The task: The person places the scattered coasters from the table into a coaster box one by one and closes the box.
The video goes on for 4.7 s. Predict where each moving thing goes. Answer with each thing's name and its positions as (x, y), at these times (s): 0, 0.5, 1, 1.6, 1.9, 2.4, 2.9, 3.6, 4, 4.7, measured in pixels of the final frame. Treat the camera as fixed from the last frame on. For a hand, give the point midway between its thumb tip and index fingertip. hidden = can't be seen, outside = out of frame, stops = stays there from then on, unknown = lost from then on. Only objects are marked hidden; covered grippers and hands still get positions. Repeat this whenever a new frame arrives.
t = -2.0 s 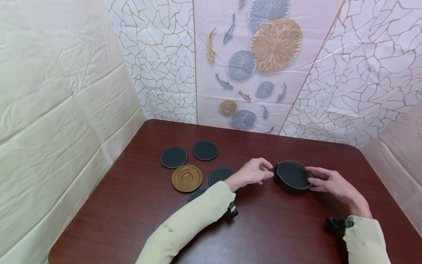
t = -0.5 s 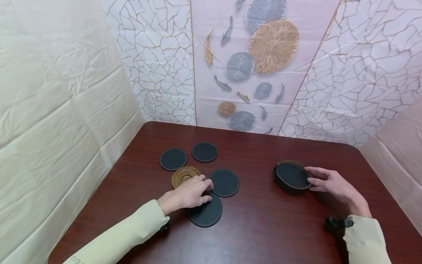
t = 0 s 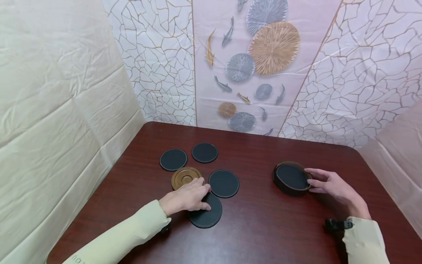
round black coaster: (205, 211) (205, 216) (207, 217) (209, 211) (212, 210) (224, 204) (240, 182) (256, 168) (265, 165) (278, 163)
left hand: (214, 200) (214, 202) (214, 202) (219, 194) (221, 192) (231, 186) (239, 166) (251, 156) (257, 154) (269, 155)

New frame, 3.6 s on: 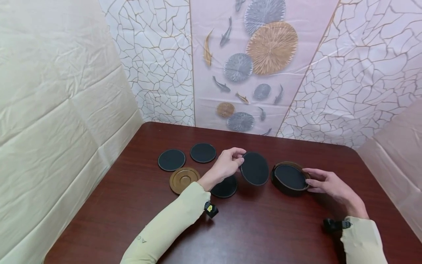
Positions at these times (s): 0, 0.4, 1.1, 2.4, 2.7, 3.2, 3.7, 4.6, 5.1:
round black coaster: (254, 169) (263, 165) (276, 163) (293, 174) stops
left hand: (249, 156) (255, 154) (268, 155) (284, 167) (280, 167) (273, 173) (250, 176) (224, 173) (227, 175)

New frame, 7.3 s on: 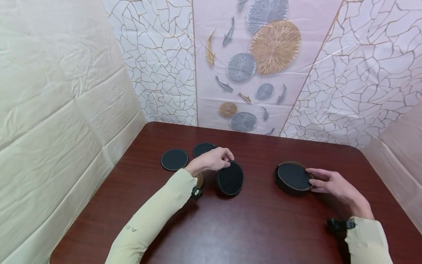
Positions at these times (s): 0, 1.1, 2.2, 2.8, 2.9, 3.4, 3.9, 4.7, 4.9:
round black coaster: (230, 178) (261, 166) (284, 169) (295, 174) stops
left hand: (235, 162) (258, 152) (277, 158) (285, 166) (285, 166) (284, 169) (275, 161) (242, 150) (231, 148)

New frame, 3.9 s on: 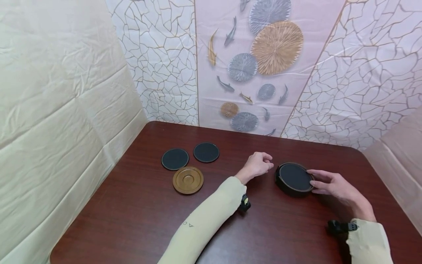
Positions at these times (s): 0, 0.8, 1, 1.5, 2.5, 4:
left hand: (275, 161) (243, 150) (232, 149) (210, 144) (208, 148) (216, 141)

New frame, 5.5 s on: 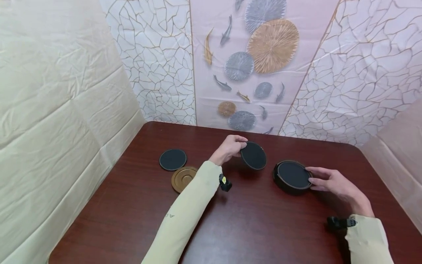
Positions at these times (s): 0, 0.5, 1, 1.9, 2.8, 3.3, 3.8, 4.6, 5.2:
round black coaster: (253, 155) (269, 160) (281, 167) (294, 172) stops
left hand: (251, 143) (264, 149) (274, 157) (284, 163) (273, 159) (248, 151) (222, 144) (184, 149) (176, 155)

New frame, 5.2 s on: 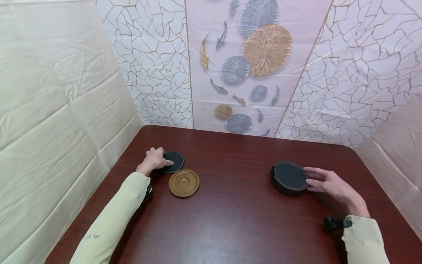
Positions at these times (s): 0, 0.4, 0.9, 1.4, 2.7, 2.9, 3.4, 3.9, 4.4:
round black coaster: (171, 162) (171, 163) (171, 163) (171, 159) (195, 154) (202, 153) (224, 152) (241, 153) (257, 157)
left hand: (173, 158) (171, 157) (171, 158) (170, 150) (195, 139) (202, 139) (219, 141) (235, 144) (249, 149)

